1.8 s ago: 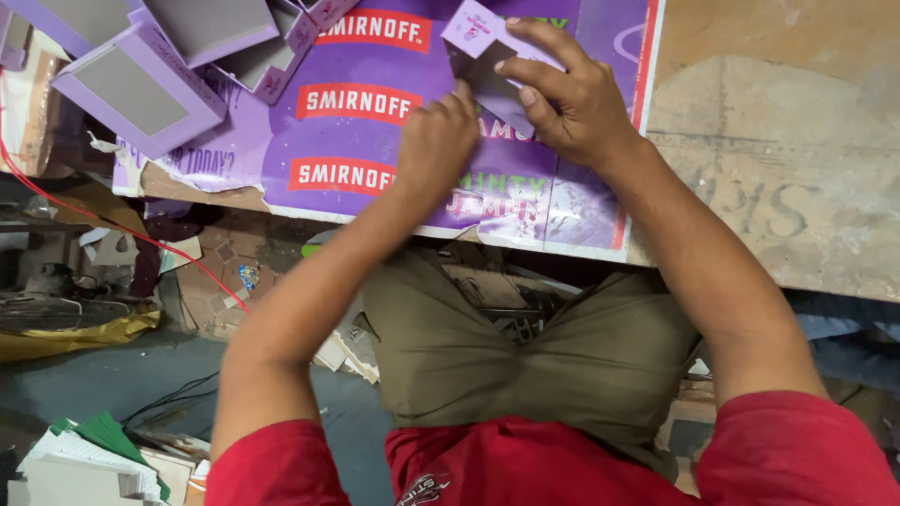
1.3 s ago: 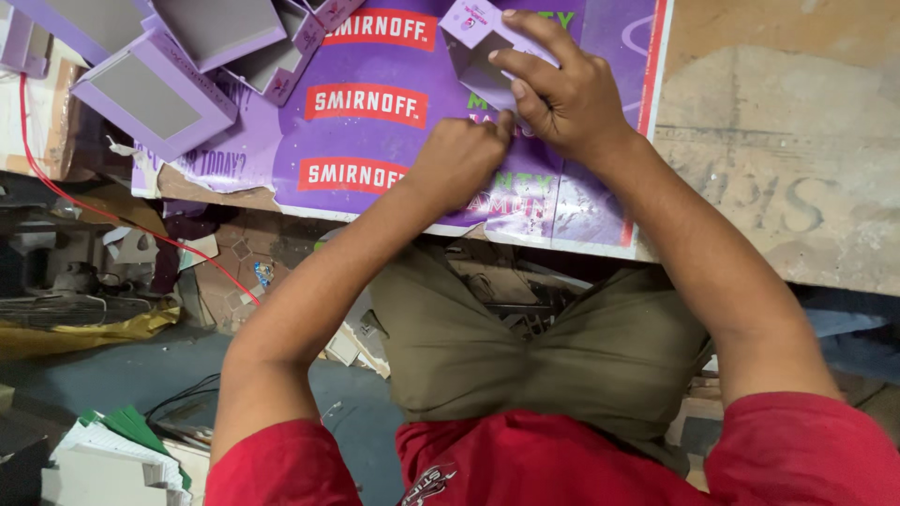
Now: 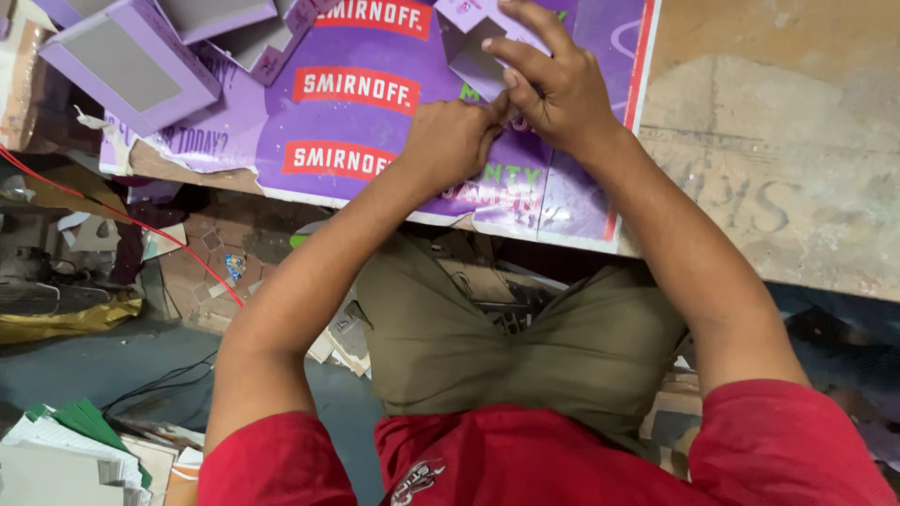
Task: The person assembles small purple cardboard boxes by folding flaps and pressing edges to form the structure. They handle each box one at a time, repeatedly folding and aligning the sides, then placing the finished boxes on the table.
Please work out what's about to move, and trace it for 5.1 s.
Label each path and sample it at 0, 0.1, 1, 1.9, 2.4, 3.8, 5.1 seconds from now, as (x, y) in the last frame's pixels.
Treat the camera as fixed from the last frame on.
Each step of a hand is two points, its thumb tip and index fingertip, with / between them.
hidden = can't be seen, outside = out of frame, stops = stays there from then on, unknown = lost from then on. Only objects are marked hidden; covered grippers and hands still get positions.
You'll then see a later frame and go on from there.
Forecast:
small purple cardboard box: (485, 42) (485, 43) (502, 63) (463, 75) (458, 58) (458, 57) (467, 60)
flat wooden pressing stick: hidden hidden (454, 149) (405, 113) (397, 74) (445, 112) (371, 43)
left hand: (494, 129)/(507, 104) (485, 123)/(501, 92) (461, 138)/(463, 99) (431, 120)/(403, 64) (386, 91)/(389, 48) (435, 133)/(437, 91) (364, 55)/(361, 18)
right hand: (506, 73)/(494, 45) (505, 73)/(494, 46) (561, 17)/(552, 5) (501, 173)/(490, 123) (475, 142)/(495, 70) (467, 141)/(504, 100) (474, 138)/(509, 99)

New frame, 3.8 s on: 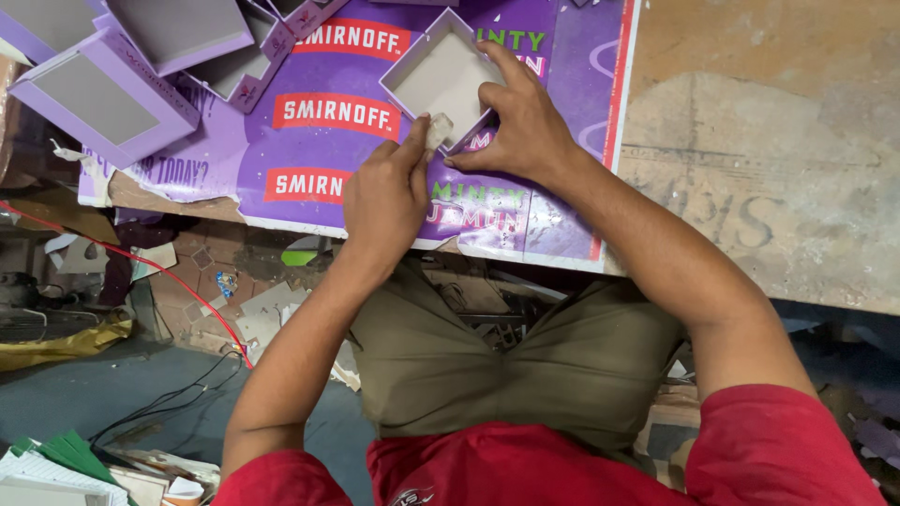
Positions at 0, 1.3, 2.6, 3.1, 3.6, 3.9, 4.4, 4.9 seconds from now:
small purple cardboard box: (446, 80) (454, 83) (468, 97) (479, 81) (477, 86) (478, 85) (452, 90) (450, 100)
flat wooden pressing stick: (435, 135) (360, 68) (376, 116) (382, 40) (448, 7) (481, 66) (489, 95) (374, 23)
left hand: (425, 156)/(426, 115) (353, 80)/(350, 44) (379, 127)/(361, 84) (378, 63)/(367, 20) (437, 25)/outside (465, 81)/(469, 45) (464, 116)/(474, 78) (355, 36)/(360, 35)
right hand: (457, 161)/(491, 120) (463, 158)/(496, 119) (461, 180)/(474, 157) (503, 112)/(482, 94) (499, 117)/(486, 64) (497, 121)/(479, 73) (492, 125)/(478, 83) (484, 136)/(464, 93)

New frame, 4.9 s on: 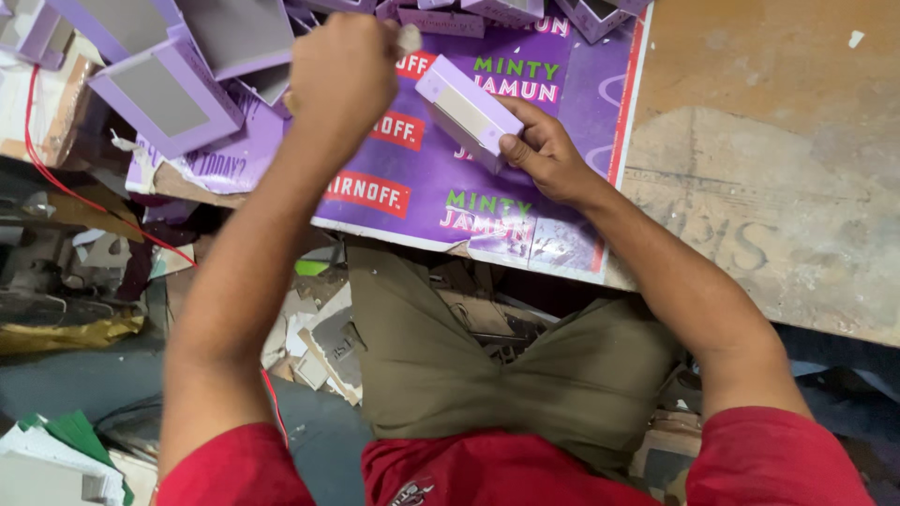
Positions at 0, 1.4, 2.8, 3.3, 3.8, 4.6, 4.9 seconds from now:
small purple cardboard box: (468, 112) (460, 105) (454, 92) (450, 88) (444, 88) (468, 114) (441, 150)
flat wooden pressing stick: (406, 41) (433, 138) (422, 108) (471, 153) (460, 162) (441, 178) (398, 143)
left hand: (389, 50)/(393, 50) (425, 141)/(411, 123) (406, 140)/(411, 113) (470, 173)/(472, 154) (412, 138)/(419, 102) (437, 174)/(445, 152) (387, 161)/(382, 130)
right hand: (498, 145)/(481, 108) (487, 155)/(491, 89) (477, 142)/(481, 93) (472, 142)/(478, 91) (469, 142)/(472, 93) (507, 105)/(513, 67) (476, 157)/(493, 85)

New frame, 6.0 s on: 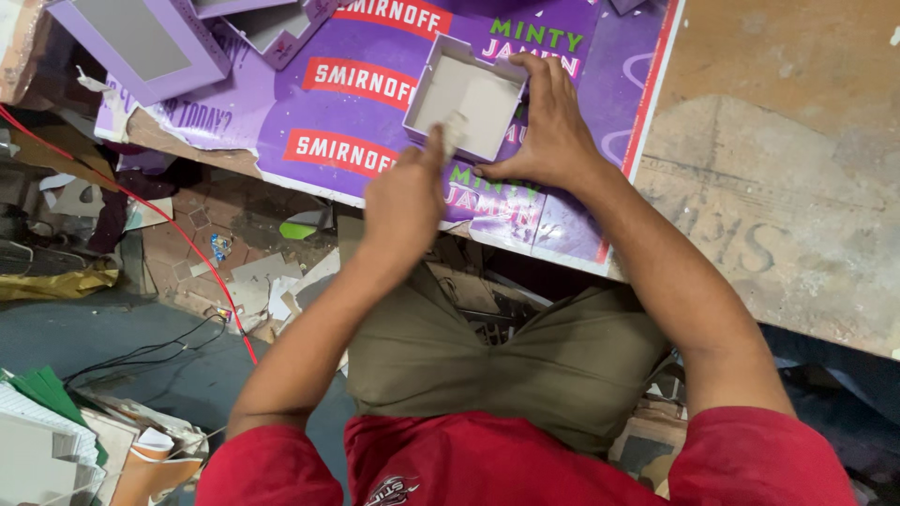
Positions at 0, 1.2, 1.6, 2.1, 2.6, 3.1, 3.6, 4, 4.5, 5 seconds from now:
small purple cardboard box: (467, 101) (466, 100) (470, 100) (484, 79) (470, 97) (471, 100) (475, 94) stops
flat wooden pressing stick: (450, 135) (468, 143) (361, 126) (377, 155) (395, 188) stops
left hand: (430, 168)/(433, 126) (454, 173)/(458, 138) (361, 148)/(355, 117) (465, 173)/(420, 90) (511, 159)/(423, 80) (500, 160)/(441, 73) (497, 160)/(438, 73) (496, 158)/(435, 70) (495, 157)/(448, 81) (493, 158)/(452, 88)
right hand: (482, 170)/(516, 58) (486, 167)/(515, 70) (488, 170)/(520, 71) (490, 156)/(544, 60) (482, 173)/(518, 103) stops

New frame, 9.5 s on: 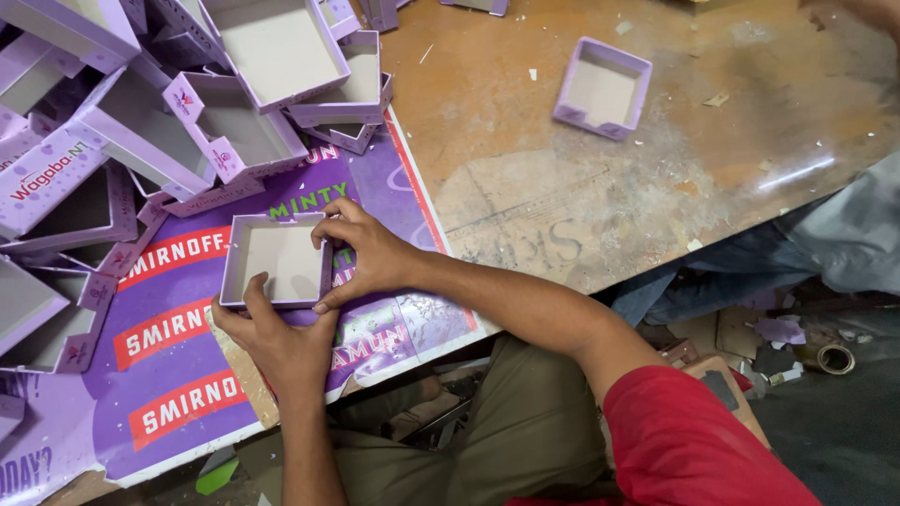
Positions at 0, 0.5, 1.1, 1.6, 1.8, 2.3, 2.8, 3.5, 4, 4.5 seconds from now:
small purple cardboard box: (278, 261) (275, 260) (295, 258) (295, 261) (300, 268) (203, 223) hidden hidden hidden hidden
flat wooden pressing stick: (247, 379) (247, 379) (247, 379) (247, 379) (247, 379) (247, 379) (247, 379) (231, 340) (220, 339) (222, 350)
small purple cardboard box: (603, 89) (603, 89) (603, 89) (603, 89) (589, 94) (525, 92) (520, 90) (310, 241) (319, 293) (289, 292)
left hand: (331, 297)/(258, 274) (331, 301)/(254, 272) (344, 296)/(276, 277) (346, 296)/(277, 272) (352, 299)/(286, 275) (286, 258)/(186, 256) (24, 177)/outside (257, 343)/(230, 353) (245, 345)/(234, 354) (251, 350)/(226, 358)
right hand: (324, 314)/(318, 248) (328, 315)/(317, 243) (337, 313)/(323, 239) (553, 90)/(592, 71) (539, 120)/(553, 116) (485, 124)/(499, 123) (484, 122)/(493, 117) (389, 252)/(365, 251) (359, 278)/(362, 248) (330, 282)/(300, 264)

